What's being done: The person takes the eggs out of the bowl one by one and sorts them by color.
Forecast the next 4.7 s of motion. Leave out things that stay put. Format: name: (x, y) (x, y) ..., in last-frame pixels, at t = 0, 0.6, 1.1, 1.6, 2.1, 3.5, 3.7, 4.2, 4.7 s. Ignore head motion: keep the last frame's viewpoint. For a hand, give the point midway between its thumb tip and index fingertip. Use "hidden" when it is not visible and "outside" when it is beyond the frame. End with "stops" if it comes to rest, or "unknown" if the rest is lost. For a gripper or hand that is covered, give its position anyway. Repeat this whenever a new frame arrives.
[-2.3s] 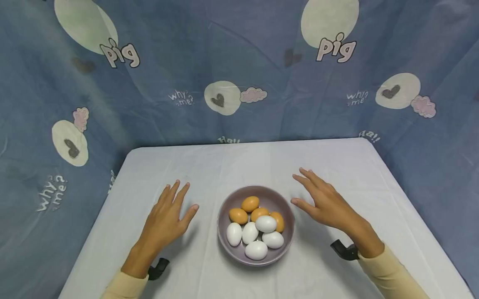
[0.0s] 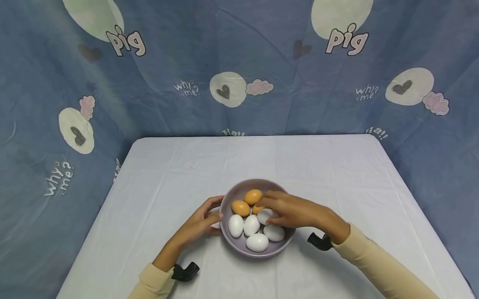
white egg: (266, 217) (264, 217) (264, 217) (266, 214) (273, 207) (320, 193) (324, 193) stops
right hand: (254, 217) (254, 220) (254, 220) (256, 217) (263, 208) (308, 192) (311, 192) (315, 192) (315, 191)

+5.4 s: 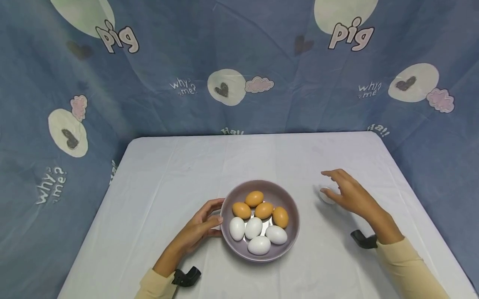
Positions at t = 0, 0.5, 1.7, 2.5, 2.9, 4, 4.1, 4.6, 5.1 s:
white egg: (254, 228) (254, 228) (254, 228) (251, 231) (251, 231) (267, 209) (273, 204) (301, 192) (331, 188)
right hand: (314, 182) (288, 190) (241, 228) (241, 232) (240, 233) (255, 212) (262, 206) (289, 195) (317, 189)

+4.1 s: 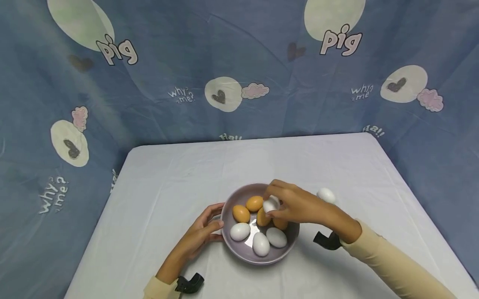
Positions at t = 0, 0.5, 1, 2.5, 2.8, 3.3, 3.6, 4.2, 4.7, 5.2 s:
white egg: (271, 206) (297, 193) (326, 188) (343, 195) stops
right hand: (260, 208) (286, 197) (314, 189) (330, 194) (329, 195) (328, 193) (317, 187) (269, 208) (264, 234) (266, 242)

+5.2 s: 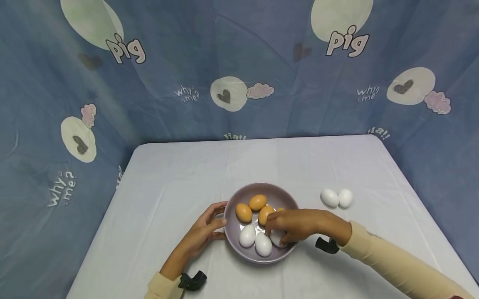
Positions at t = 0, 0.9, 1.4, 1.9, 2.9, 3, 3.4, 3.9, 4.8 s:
white egg: (278, 238) (278, 239) (286, 222) (324, 201) (368, 199) (368, 199) (364, 200) (363, 202) (358, 203)
right hand: (269, 241) (270, 242) (277, 224) (311, 202) (355, 198) (355, 197) (351, 198) (349, 200) (337, 190)

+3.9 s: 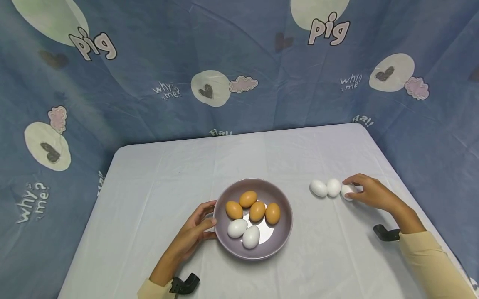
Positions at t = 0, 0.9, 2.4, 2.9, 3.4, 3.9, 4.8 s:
white egg: (237, 228) (237, 228) (237, 228) (228, 231) (227, 233) (231, 223) (340, 182)
right hand: (336, 190) (324, 182) (224, 223) (223, 231) (223, 237) (226, 225) (332, 181)

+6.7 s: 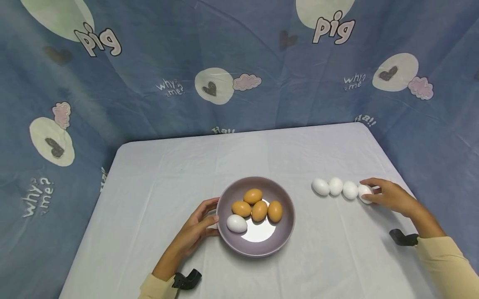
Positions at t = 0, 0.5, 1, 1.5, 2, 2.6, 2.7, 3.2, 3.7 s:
right hand: (351, 190) (346, 176) (273, 198) (235, 214) (226, 220) (226, 227) stops

